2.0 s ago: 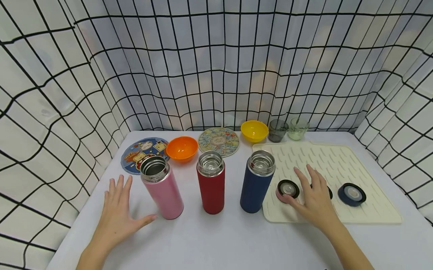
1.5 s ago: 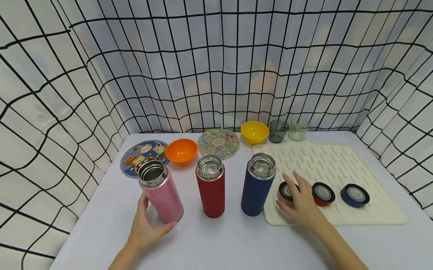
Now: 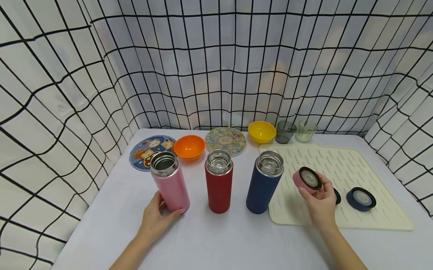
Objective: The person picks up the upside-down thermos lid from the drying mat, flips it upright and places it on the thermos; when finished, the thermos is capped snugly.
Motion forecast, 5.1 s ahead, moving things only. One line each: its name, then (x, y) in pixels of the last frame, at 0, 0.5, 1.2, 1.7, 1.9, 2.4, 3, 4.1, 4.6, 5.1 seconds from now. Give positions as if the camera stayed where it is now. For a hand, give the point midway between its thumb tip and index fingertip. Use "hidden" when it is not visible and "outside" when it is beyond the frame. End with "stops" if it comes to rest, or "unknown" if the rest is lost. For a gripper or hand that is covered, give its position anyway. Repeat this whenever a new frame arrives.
pink thermos lid: (307, 180) (320, 185) (247, 211) (181, 210) (170, 193) (162, 169) (160, 162) stops
right hand: (298, 181) (310, 180) (238, 212) (172, 215) (163, 195) (150, 170) (148, 161) (151, 158) (150, 155) (155, 154)

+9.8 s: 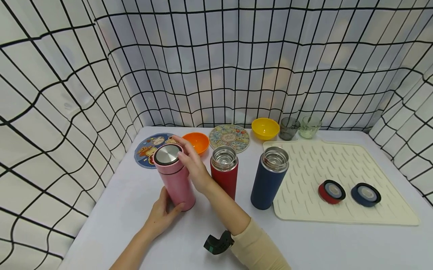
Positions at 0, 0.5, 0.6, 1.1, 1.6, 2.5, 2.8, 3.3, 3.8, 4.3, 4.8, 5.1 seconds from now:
right hand: (167, 146) (162, 151) (164, 149) (165, 148) (163, 152) (163, 150) (161, 153) (164, 150) (164, 152) (164, 151) (162, 153) (163, 155)

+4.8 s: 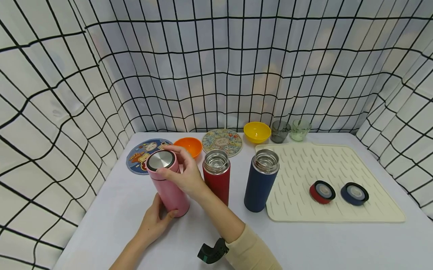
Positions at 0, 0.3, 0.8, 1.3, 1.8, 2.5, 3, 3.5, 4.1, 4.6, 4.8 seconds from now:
left hand: (166, 200) (166, 200) (166, 200) (166, 200) (154, 194) (155, 205) (197, 198) (202, 184) (205, 191) stops
right hand: (154, 158) (155, 159) (154, 159) (156, 158) (164, 172) (226, 227) (293, 189) (312, 178) (307, 185) (309, 181) (309, 181)

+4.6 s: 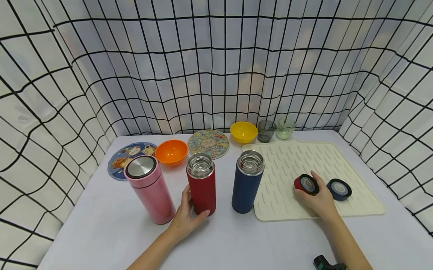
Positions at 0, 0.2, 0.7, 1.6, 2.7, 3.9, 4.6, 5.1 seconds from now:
red thermos lid: (306, 184) (305, 184) (301, 176) (292, 174) (203, 171) (200, 158) stops
right hand: (295, 180) (295, 179) (292, 173) (288, 167) (192, 171) (192, 156) (190, 160) (191, 157)

